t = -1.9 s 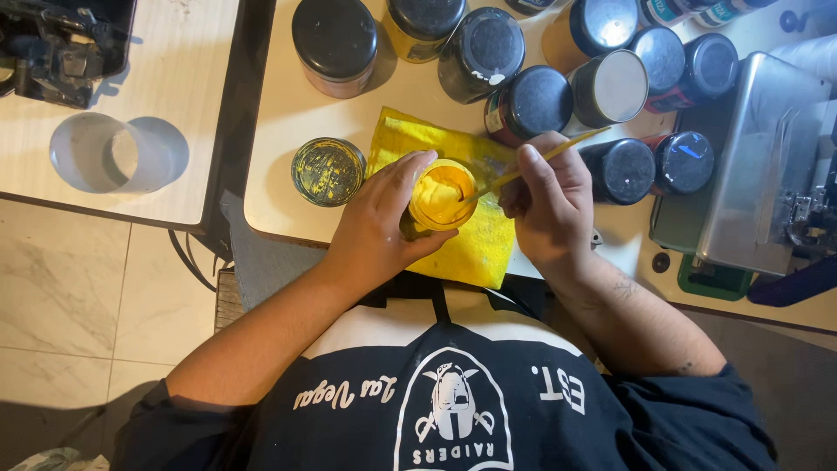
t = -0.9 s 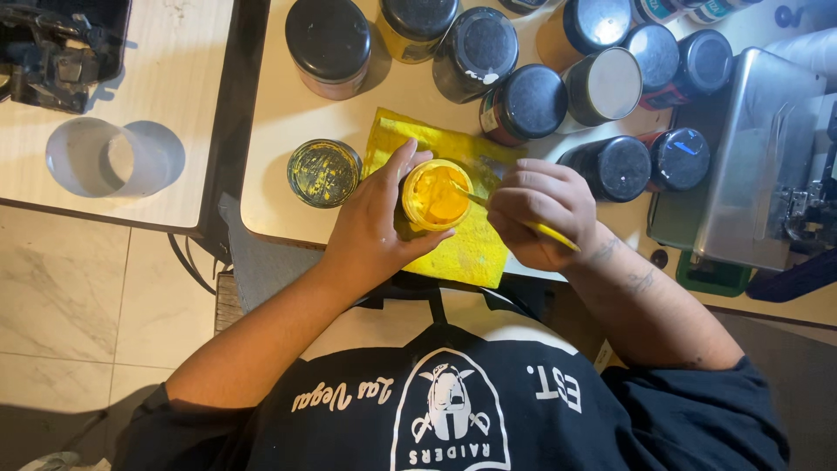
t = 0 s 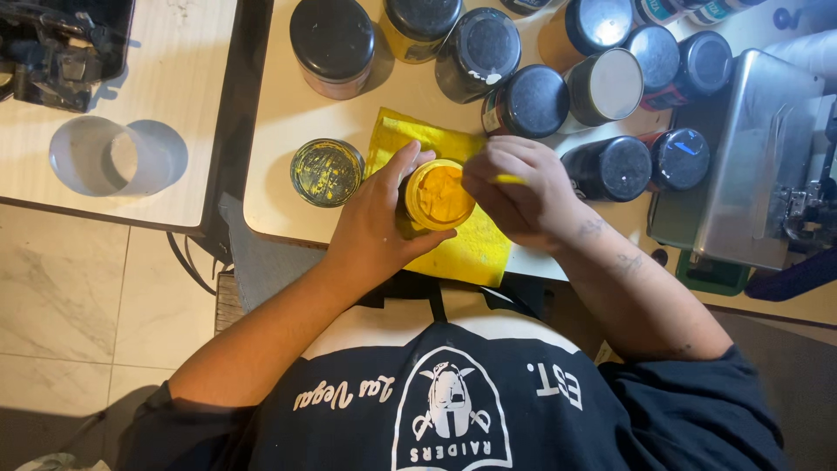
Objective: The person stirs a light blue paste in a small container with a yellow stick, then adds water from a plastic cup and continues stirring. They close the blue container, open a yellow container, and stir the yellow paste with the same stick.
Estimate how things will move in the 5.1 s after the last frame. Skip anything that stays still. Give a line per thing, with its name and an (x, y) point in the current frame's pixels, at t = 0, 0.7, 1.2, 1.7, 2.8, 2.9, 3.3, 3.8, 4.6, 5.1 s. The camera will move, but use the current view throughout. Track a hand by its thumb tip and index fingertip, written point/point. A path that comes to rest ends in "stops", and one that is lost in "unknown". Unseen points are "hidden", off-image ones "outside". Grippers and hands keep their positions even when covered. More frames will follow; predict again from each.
yellow stirring stick: (494, 181) (512, 171) (517, 197) (499, 201) (505, 188) (508, 194) (501, 206) (468, 191) (507, 171) (539, 167)
right hand: (473, 174)/(469, 186) (490, 161)/(482, 176) (496, 197)/(490, 202) (472, 198)/(467, 205) (478, 192)/(473, 197) (490, 195)/(482, 198) (474, 206)/(469, 210) (447, 191)/(445, 192) (495, 159)/(486, 180) (533, 157)/(514, 179)

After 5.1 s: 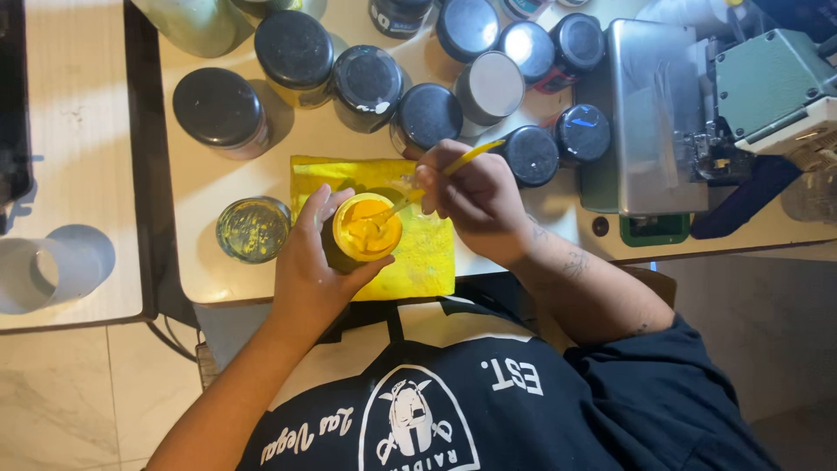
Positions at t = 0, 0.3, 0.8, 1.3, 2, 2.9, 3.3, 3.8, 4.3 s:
yellow stirring stick: (434, 179) (401, 217) (419, 237) (431, 219) (430, 206) (388, 196) (417, 159) (415, 225) (429, 162)
right hand: (424, 172)/(417, 195) (388, 220)/(381, 222) (397, 243)/(390, 250) (407, 219)/(402, 218) (399, 216)/(406, 229) (370, 204)/(373, 210) (400, 156)/(394, 177) (386, 228)/(390, 229) (419, 157)/(410, 180)

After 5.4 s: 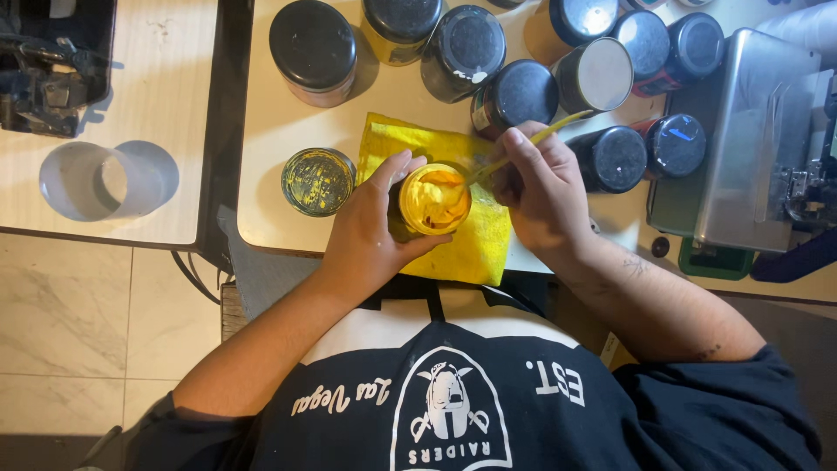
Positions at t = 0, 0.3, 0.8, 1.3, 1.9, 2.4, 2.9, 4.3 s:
yellow stirring stick: (521, 148) (506, 231) (495, 149) (483, 235) (522, 157) (501, 160) (493, 231) (480, 193)
right hand: (516, 133)/(501, 155) (490, 226)/(471, 228) (466, 153)/(457, 172) (464, 231)/(459, 235) (513, 144)/(494, 158) (482, 161)/(466, 181) (477, 228)/(468, 224) (454, 195)/(452, 195)

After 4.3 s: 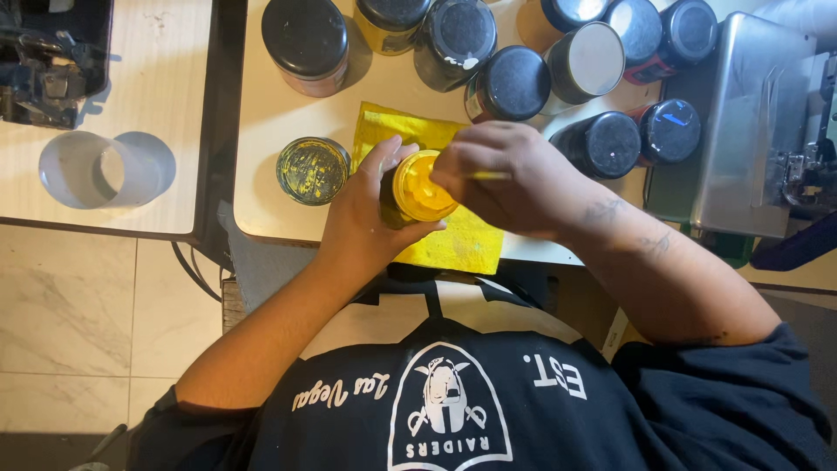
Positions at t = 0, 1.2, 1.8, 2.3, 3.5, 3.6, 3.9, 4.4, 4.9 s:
yellow stirring stick: (471, 175) (504, 151) hidden hidden hidden (442, 178) hidden hidden hidden
right hand: (445, 177)/(444, 178) (467, 141)/(472, 163) (472, 170)/(462, 223) (490, 139)/(473, 210) (511, 137)/(493, 213) (558, 142)/(517, 221) (498, 124)/(479, 200) (505, 154)/(485, 233) (488, 126)/(470, 205)

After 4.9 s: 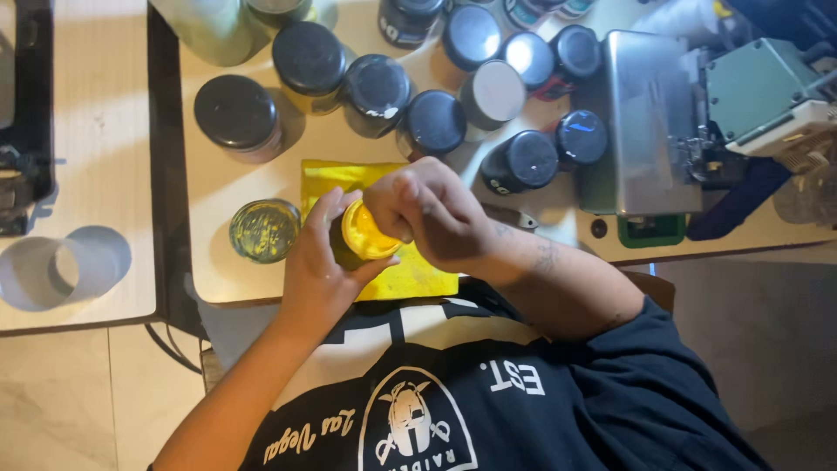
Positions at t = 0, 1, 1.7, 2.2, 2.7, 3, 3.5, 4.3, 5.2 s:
yellow stirring stick: hidden hidden (472, 180) hidden hidden hidden hidden hidden (419, 200)
left hand: (397, 256)/(341, 189) (401, 263)/(337, 174) (398, 255)/(331, 196) (398, 244)/(340, 197) (402, 241)/(343, 192) (401, 242)/(347, 194) (401, 249)/(340, 197) (392, 213)/(346, 194) (392, 244)/(359, 193)
right hand: (397, 173)/(404, 240) (449, 180)/(390, 191) (478, 60)/(455, 146) (423, 137)/(429, 206) (434, 149)/(449, 209) (425, 160)/(438, 222) (374, 179)/(402, 226) (364, 253)/(357, 269) (389, 107)/(382, 165)

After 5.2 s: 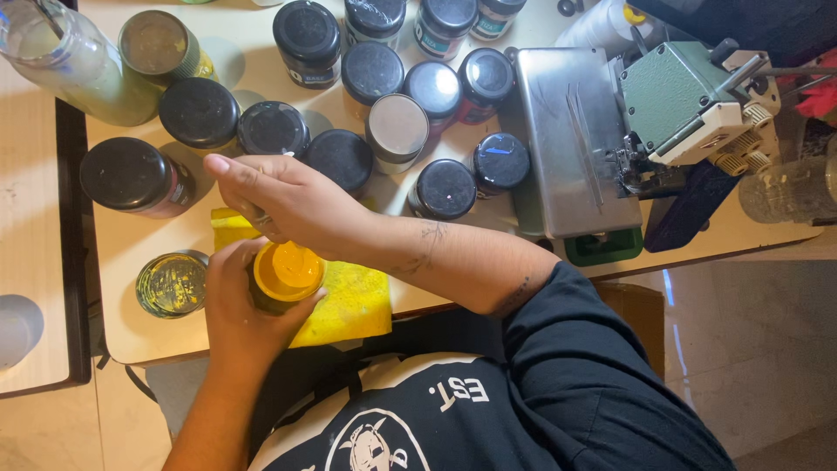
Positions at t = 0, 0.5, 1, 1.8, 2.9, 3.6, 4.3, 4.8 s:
open jar of yellow paste: (286, 273) (285, 275) (276, 301) (287, 280) (291, 271) stops
yellow stirring stick: (284, 251) (291, 248) hidden hidden hidden hidden (329, 197) (351, 249)
right hand: (225, 163)/(240, 219) (271, 147)/(261, 202) (222, 276)/(252, 299) (232, 215)/(267, 266) (293, 264)/(314, 299) (175, 218)/(194, 239) (313, 206)/(311, 217) (324, 256)/(329, 263)

